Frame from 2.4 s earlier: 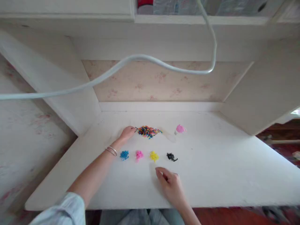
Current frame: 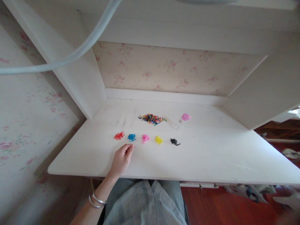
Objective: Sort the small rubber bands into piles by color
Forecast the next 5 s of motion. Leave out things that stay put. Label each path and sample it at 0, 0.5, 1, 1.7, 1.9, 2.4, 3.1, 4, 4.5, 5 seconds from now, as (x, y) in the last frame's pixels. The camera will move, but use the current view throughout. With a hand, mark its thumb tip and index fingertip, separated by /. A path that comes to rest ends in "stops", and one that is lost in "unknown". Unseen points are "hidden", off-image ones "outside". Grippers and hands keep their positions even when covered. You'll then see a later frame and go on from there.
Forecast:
left hand: (133, 147)/(135, 149) (129, 145)/(132, 148) (129, 145)/(132, 149) (130, 145)/(132, 151) (131, 145)/(132, 151) (130, 146)/(132, 151) (131, 146)/(132, 152) (156, 120)/(156, 121) (156, 116)/(155, 119) (149, 125)/(148, 127)

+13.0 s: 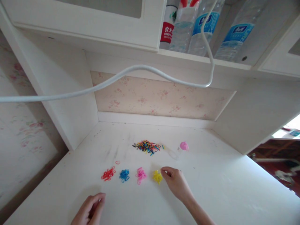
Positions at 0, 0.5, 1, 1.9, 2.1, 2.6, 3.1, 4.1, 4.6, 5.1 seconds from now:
yellow rubber band: hidden hidden hidden (145, 141) (149, 145) (161, 174) hidden hidden hidden hidden
right hand: (163, 172)/(159, 174) (175, 192)/(171, 192) (178, 192)/(173, 193) (179, 192)/(174, 192) (179, 192)/(174, 191) (179, 192)/(174, 191) (179, 191)/(175, 192) (166, 171)/(165, 165) unknown

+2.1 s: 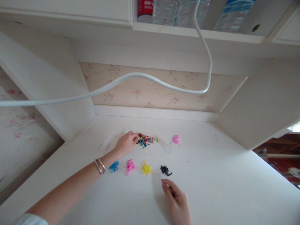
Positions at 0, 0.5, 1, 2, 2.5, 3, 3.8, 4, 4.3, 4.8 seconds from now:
yellow rubber band: (139, 137) (148, 166) hidden hidden hidden hidden hidden hidden hidden hidden
left hand: (139, 138)/(139, 140) (148, 165)/(145, 170) (120, 171)/(119, 176) (99, 185)/(85, 198) (98, 182)/(87, 196) (100, 182)/(89, 195) (107, 182)/(95, 195) (109, 179)/(97, 192) (128, 167)/(124, 175) (137, 145)/(136, 147)
right hand: (164, 185)/(161, 183) (163, 185)/(161, 183) (163, 184)/(161, 184) (154, 163)/(155, 157) unknown

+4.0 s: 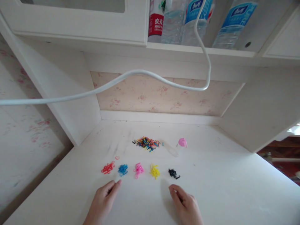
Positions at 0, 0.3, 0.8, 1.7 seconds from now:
left hand: (121, 182)/(110, 195) (139, 169)/(136, 177) (144, 149)/(144, 150) (137, 144)/(137, 148)
right hand: (171, 188)/(168, 191) (169, 183)/(167, 187) (170, 182)/(168, 185) (171, 182)/(168, 184)

